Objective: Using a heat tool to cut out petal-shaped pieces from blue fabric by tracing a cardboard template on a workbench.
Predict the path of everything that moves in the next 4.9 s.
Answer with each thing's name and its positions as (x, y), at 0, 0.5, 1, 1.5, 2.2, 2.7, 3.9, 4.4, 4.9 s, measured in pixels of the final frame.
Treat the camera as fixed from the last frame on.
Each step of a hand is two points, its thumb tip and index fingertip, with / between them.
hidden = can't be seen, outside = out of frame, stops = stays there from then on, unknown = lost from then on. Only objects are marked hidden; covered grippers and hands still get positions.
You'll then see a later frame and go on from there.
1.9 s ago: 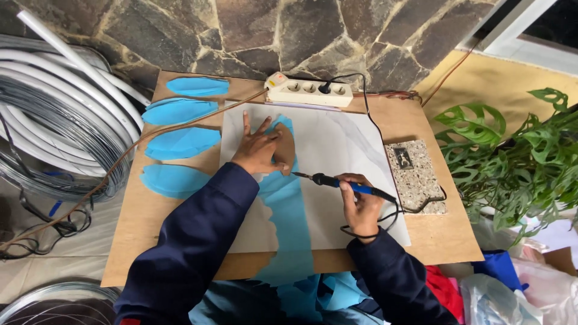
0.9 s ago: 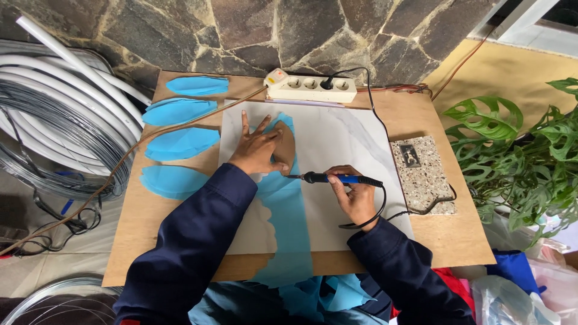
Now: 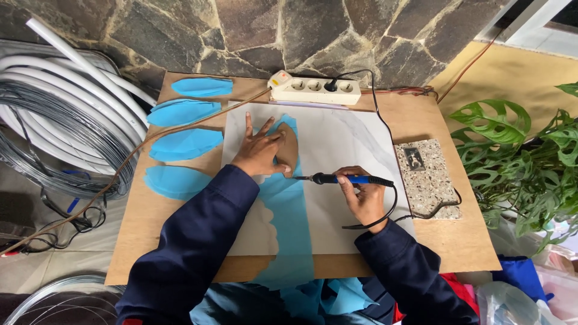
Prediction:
blue and black soldering iron: (343, 179) (339, 180) (337, 179) (366, 180) (433, 178) (428, 182) (431, 186) (431, 186) (432, 181)
long blue fabric strip: (291, 214) (291, 214) (291, 214) (291, 214) (291, 214) (291, 214) (278, 218) (285, 214) (285, 214)
left hand: (290, 169)/(283, 138) (292, 168)/(284, 135) (291, 168)/(285, 134) (291, 169)/(284, 137) (286, 168)/(282, 145) (288, 166)/(281, 145) (286, 165)/(281, 146) (282, 162)/(284, 157) (290, 169)/(287, 160)
right hand: (340, 174)/(340, 174) (336, 177)/(335, 177) (332, 176)/(333, 176) (367, 180)/(363, 176) (436, 199)/(428, 191) (434, 196)/(428, 185) (272, 227)/(274, 197) (368, 251)/(363, 213) (442, 187)/(431, 180)

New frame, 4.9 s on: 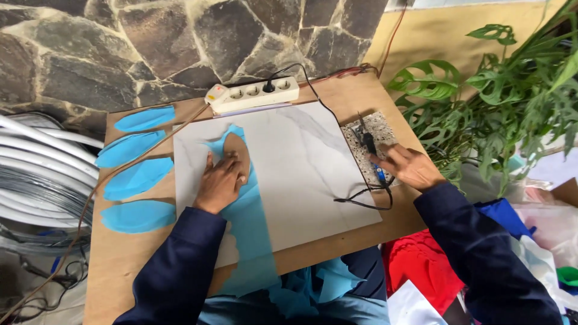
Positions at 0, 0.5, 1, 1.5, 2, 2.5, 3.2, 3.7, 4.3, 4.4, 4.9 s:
blue and black soldering iron: (374, 154) (376, 142) (247, 125) (222, 139) (218, 139) (213, 146) (210, 156) (213, 162) (218, 165) (218, 165) (211, 153)
left hand: (245, 177)/(240, 169) (244, 183)/(240, 173) (247, 183)/(242, 170) (243, 182)/(238, 173) (250, 195)/(239, 175) (248, 190)/(239, 176) (246, 191)/(237, 181) (240, 186)/(231, 184) (242, 188)/(234, 184) (246, 194)/(238, 182) (240, 189)/(231, 184)
right hand: (384, 157)/(373, 154) (381, 148)/(374, 144) (239, 127)/(233, 118) (214, 139)/(215, 135) (209, 140)/(213, 137) (203, 147)/(209, 144) (202, 157)/(206, 152) (205, 162)/(209, 158) (209, 166)/(211, 163) (210, 166)/(213, 164) (202, 151)/(207, 148)

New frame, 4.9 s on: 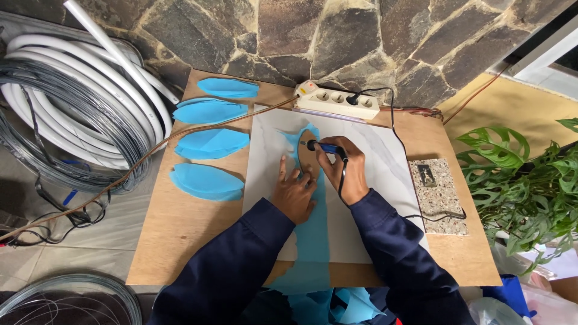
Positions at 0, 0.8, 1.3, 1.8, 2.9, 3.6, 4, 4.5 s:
blue and black soldering iron: (324, 147) (322, 152) (472, 182) (442, 192) stops
left hand: (320, 189)/(312, 181) (318, 186)/(311, 177) (311, 200)/(313, 181) (312, 198)/(314, 180) (312, 168)/(308, 168) (313, 171)/(312, 155) stops
right hand: (317, 142)/(320, 141) (314, 151)/(319, 151) (469, 188)/(464, 185) (439, 201)/(437, 190) (329, 143)/(325, 132) (312, 126)/(312, 123) (313, 120)/(314, 119) (316, 139)/(316, 125)

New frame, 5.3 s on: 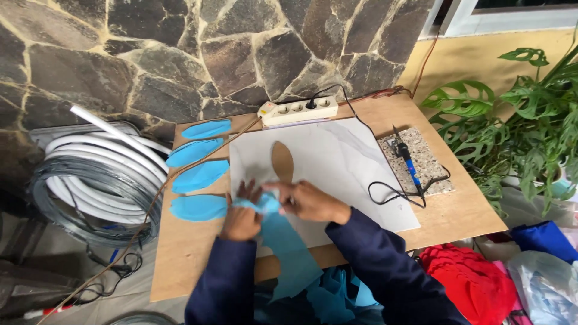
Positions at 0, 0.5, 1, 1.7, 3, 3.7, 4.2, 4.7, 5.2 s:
petal-shaped cardboard template: (283, 162) (281, 159) (274, 162) (276, 284) (301, 223) (302, 224) (304, 226) (302, 227) (328, 245)
long blue fabric strip: (285, 244) (296, 255) (290, 269) (294, 318) stops
blue fabric petal: hidden hidden (283, 188) outside (194, 204) (206, 208) (205, 208) (204, 212) (212, 213)
left hand: (261, 214)/(261, 187) (300, 242)/(290, 217) (286, 254)/(284, 239) (264, 308)/(261, 282) (191, 205)/(170, 193) (197, 204)/(186, 187) (199, 227)/(201, 194) (199, 225)/(202, 200) (213, 225)/(214, 204)
right hand: (282, 204)/(264, 185) (267, 168)/(287, 146) (282, 177)/(286, 160) (288, 300)/(283, 285) (308, 232)/(307, 232) (310, 234)/(310, 233) (310, 236)/(311, 236) (308, 238)/(308, 236) (334, 256)/(330, 250)

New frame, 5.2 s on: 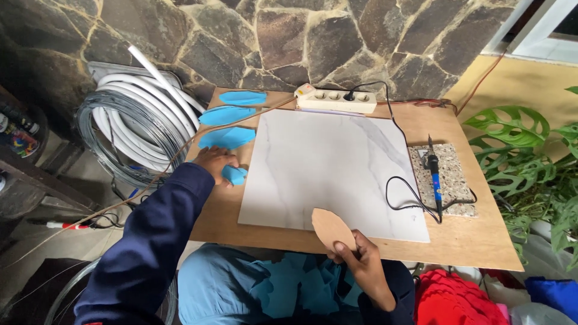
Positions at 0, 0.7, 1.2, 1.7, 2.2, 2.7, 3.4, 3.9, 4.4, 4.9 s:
petal-shaped cardboard template: (333, 232) (392, 243) (366, 206) (367, 213) (367, 213) (367, 213) (367, 213) (367, 213) (359, 203) (346, 195)
long blue fabric strip: (282, 286) (282, 286) (299, 287) (308, 306) (323, 251) (309, 188) (301, 212) (306, 216) (311, 209) (312, 208)
blue fabric petal: (231, 174) (216, 173) stops
left hand: (229, 188)/(235, 169) (269, 296)/(272, 273) (296, 317)/(297, 274) (298, 303)/(301, 303) (334, 214)/(340, 199) (314, 84)/(309, 70) (301, 196)/(299, 172) (311, 202)/(302, 163) (313, 186)/(318, 171) (309, 186)/(312, 164)
right hand: (337, 244)/(334, 238) (395, 255)/(390, 251) (369, 214)/(380, 212) (363, 282)/(362, 261) (329, 306)/(325, 253) (311, 280)/(306, 278) (310, 302)/(318, 306) outside/(331, 310) (350, 216)/(370, 204) (353, 200)/(356, 196)

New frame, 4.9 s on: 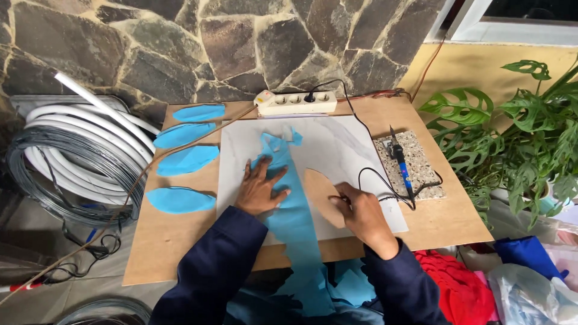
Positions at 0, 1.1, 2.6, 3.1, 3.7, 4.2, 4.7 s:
petal-shaped cardboard template: (325, 197) (286, 173) (287, 170) (284, 169) (294, 170) (286, 177) (286, 176)
left hand: (286, 192)/(285, 169) (279, 193)/(271, 166) (276, 191)/(273, 165) (279, 197)/(270, 160) (281, 197)/(271, 161) stops
right hand: (332, 200)/(334, 195) (296, 173)/(297, 175) (283, 191)/(284, 163) (276, 180)/(288, 165) (303, 164)/(296, 154) (289, 181)/(291, 165) (299, 177)/(293, 168)

